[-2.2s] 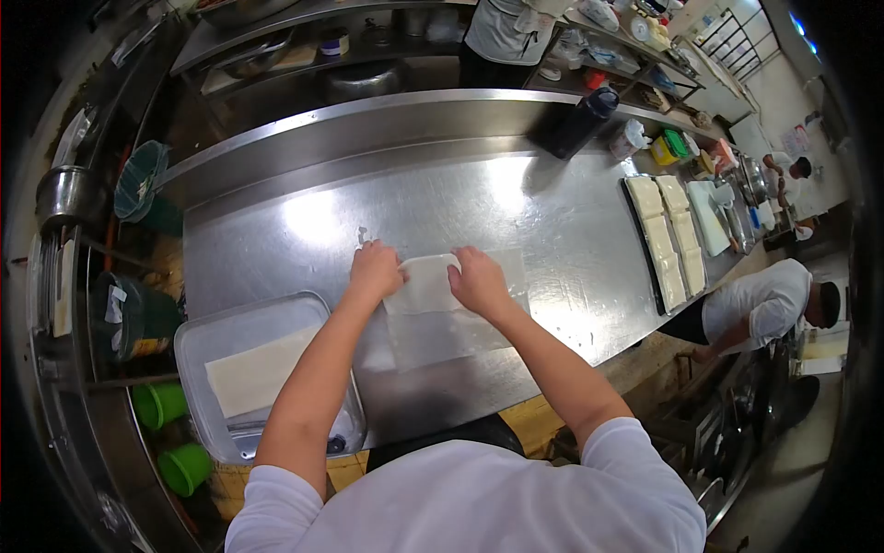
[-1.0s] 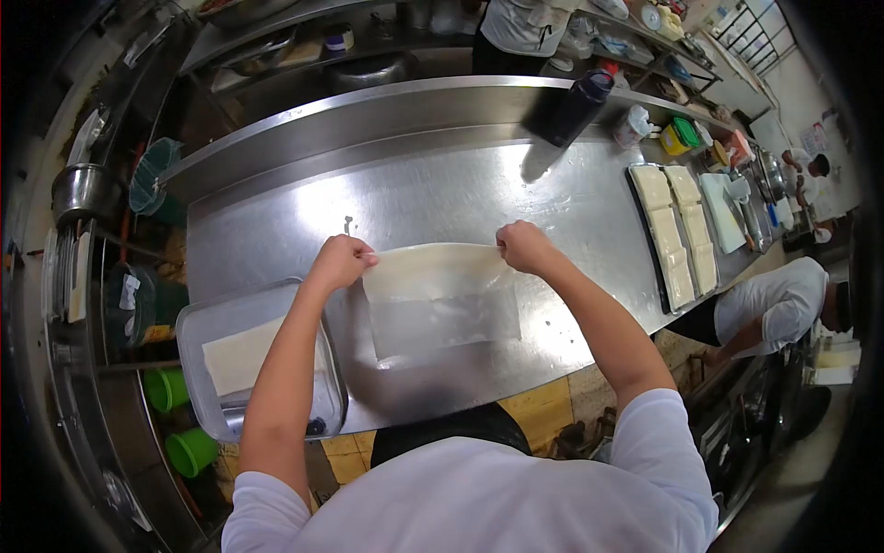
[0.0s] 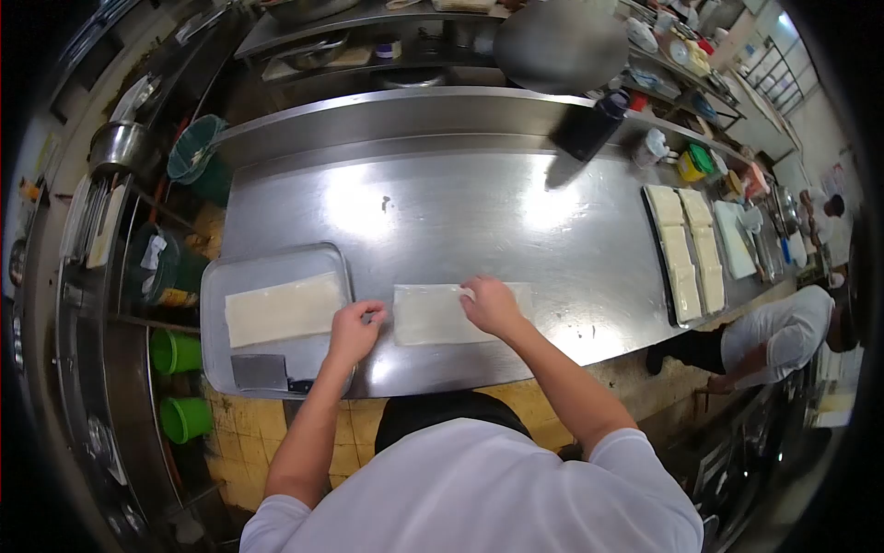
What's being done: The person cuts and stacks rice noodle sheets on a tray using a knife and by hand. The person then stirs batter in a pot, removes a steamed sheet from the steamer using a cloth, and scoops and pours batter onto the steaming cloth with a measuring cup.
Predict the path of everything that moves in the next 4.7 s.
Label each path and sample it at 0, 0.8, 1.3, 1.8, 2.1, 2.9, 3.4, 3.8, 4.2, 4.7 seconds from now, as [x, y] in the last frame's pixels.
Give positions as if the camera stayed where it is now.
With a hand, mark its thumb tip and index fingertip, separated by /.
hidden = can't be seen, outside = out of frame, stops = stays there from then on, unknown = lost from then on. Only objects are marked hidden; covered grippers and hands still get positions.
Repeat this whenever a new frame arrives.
long folded rice noodle sheet: [456, 312] [466, 312] [538, 316] [508, 320] [364, 355] [271, 310] stops
left hand: [381, 316]/[378, 307] [410, 298]/[403, 303] [518, 286]/[505, 289] [544, 291]/[524, 301] [280, 322]/[278, 333] [214, 298]/[217, 305] [218, 299]/[222, 306] [227, 322]/[218, 320] [216, 333]/[211, 325] [219, 371]/[215, 362]
right hand: [465, 297]/[465, 289] [482, 337]/[483, 323] [551, 354]/[554, 345] [546, 334]/[528, 321] [436, 349]/[425, 344] [312, 293]/[310, 289] [314, 291]/[313, 289] [317, 299]/[328, 286] [303, 344]/[306, 329] [296, 391]/[291, 381]

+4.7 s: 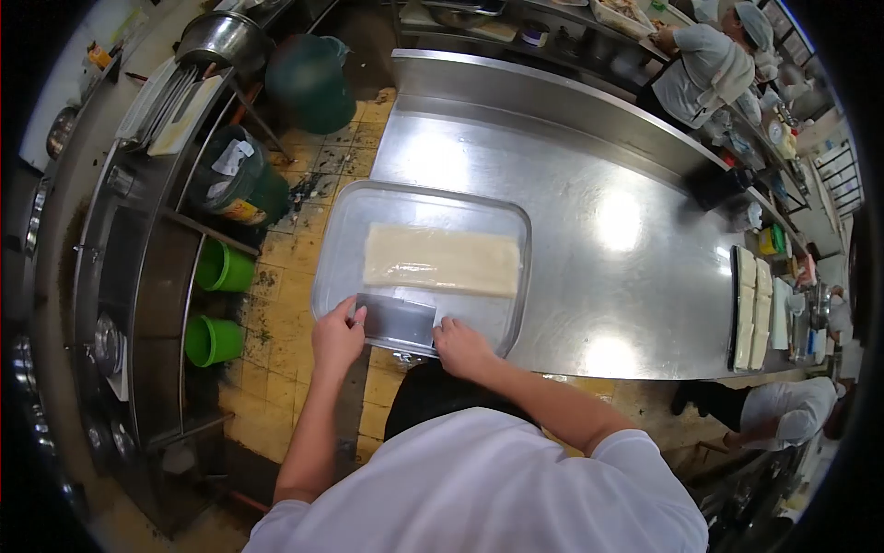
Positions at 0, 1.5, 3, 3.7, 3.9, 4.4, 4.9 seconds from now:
black-handled cleaver: [410, 328] [446, 276] [448, 269] [429, 332] stops
left hand: [363, 311]/[354, 299] [376, 301]/[375, 290] [444, 215]/[439, 204] [369, 271]/[370, 260] [394, 294]/[395, 283] [409, 299]/[408, 286] [397, 302]/[396, 290]
right hand: [447, 351]/[443, 339] [443, 286]/[432, 314] [437, 274]/[426, 301] [450, 352]/[448, 332] [448, 339]/[450, 318] [481, 244]/[483, 233] [477, 263]/[480, 254]

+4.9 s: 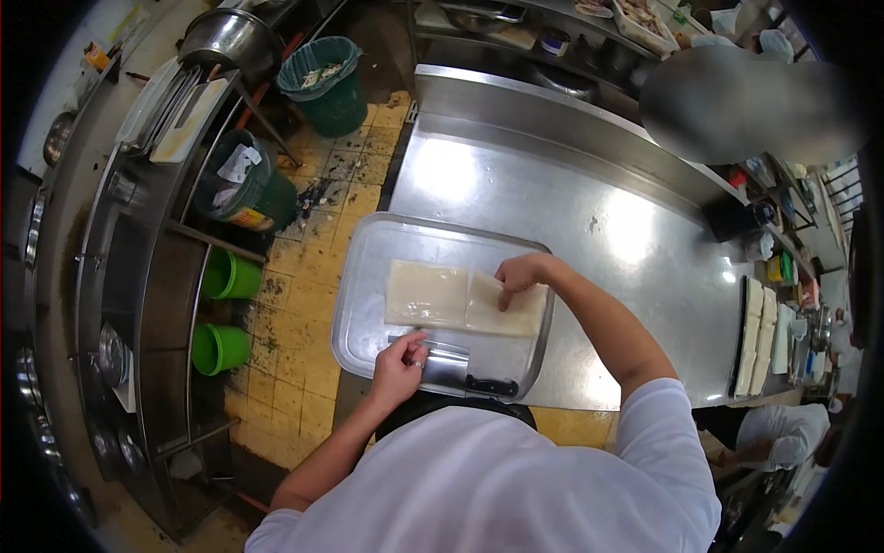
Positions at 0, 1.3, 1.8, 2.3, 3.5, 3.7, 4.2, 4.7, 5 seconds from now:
square rice noodle piece: [503, 304] [530, 405] [531, 408] [536, 407] [633, 480] [654, 496] [707, 479] [757, 434] [771, 411]
square rice noodle piece: [427, 294] [430, 303] [430, 303] [429, 304] [614, 420] [654, 447] [712, 437] [763, 385] [776, 359]
left hand: [424, 351]/[422, 337] [438, 289]/[435, 269] [432, 295]/[430, 275] [439, 300]/[429, 290] [616, 415]/[616, 407] [658, 443]/[656, 437] [716, 436]/[712, 433] [766, 385]/[763, 383] [779, 358]/[776, 356]
right hand: [504, 310]/[505, 296] [542, 418]/[536, 397] [543, 422]/[537, 401] [546, 419]/[541, 398] [641, 490]/[638, 471] [660, 506]/[659, 489] [712, 488]/[711, 475] [762, 441]/[759, 432] [776, 417]/[773, 408]

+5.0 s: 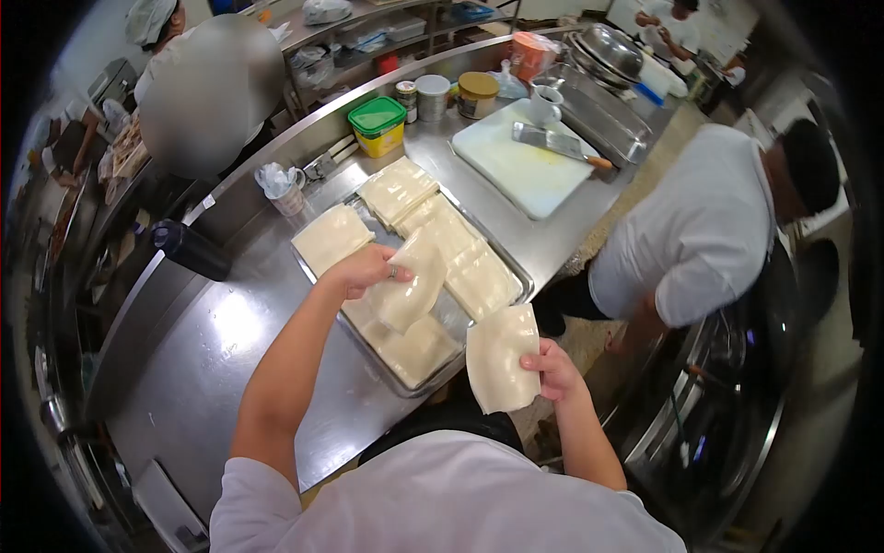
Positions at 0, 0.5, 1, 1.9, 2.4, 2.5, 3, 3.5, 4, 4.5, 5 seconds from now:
square rice noodle piece: [503, 358] [540, 267] [496, 256] [358, 284] stops
square rice noodle piece: [409, 282] [441, 222] stops
left hand: [412, 275]/[417, 270] [439, 218]/[436, 216] [461, 235]/[455, 223] [340, 292]/[342, 291] [342, 291]/[342, 288] [343, 292]/[341, 289] [343, 299]/[332, 301] [409, 250]/[405, 254] [425, 228]/[420, 236] [427, 230]/[418, 225] [422, 230]/[413, 225]
right hand: [523, 361]/[507, 346] [557, 266]/[539, 262] [511, 252]/[491, 255] [371, 267]/[373, 260] [373, 263]/[374, 253] [373, 262]/[374, 250] [385, 262]/[383, 251] [447, 199]/[453, 189] [444, 203]/[456, 205] [441, 204]/[444, 201] [449, 204]/[447, 197]

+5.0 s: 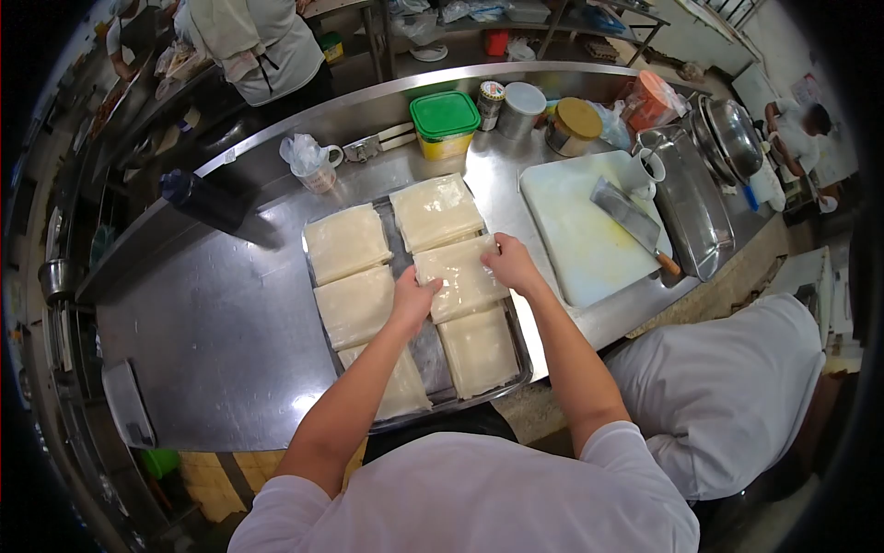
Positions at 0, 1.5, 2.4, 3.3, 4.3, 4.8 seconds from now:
square rice noodle piece: [461, 276] [380, 401] stops
left hand: [442, 277]/[435, 264] [428, 293]/[408, 274] [324, 406]/[315, 390] [232, 552]/[229, 549] outside outside
right hand: [485, 257]/[487, 245] [513, 278]/[521, 265] [358, 402]/[358, 390] outside/[226, 550] outside outside

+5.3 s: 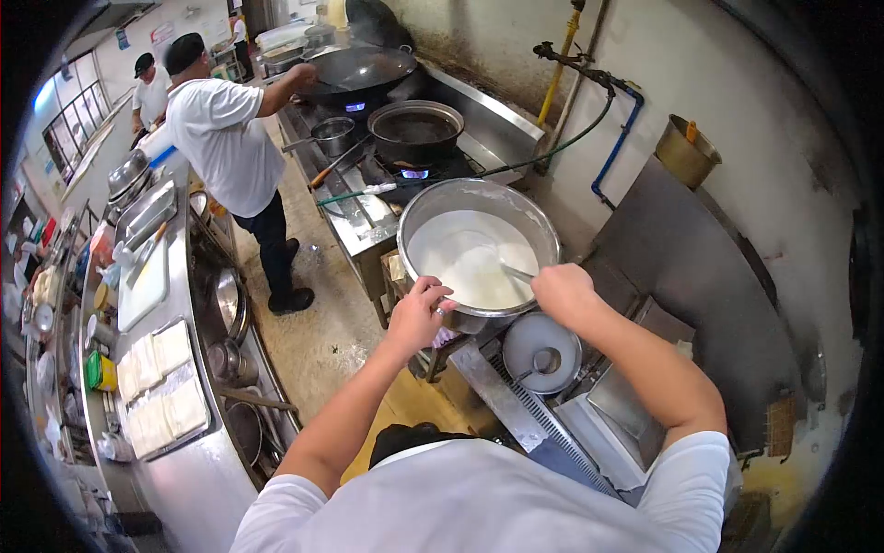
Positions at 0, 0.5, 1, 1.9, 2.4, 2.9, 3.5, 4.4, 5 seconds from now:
long metal ladle: [517, 272] [516, 296] [533, 278] [533, 286] [521, 271] [503, 289] [517, 296] [496, 295] [501, 274]
right hand: [547, 295]/[549, 297] [560, 306]/[560, 308] [570, 298]/[571, 299] [568, 292]/[583, 297] [551, 309]/[554, 300] [530, 314]/[537, 314] [555, 307]/[566, 313] [518, 310]/[529, 322] [524, 347]/[522, 354]

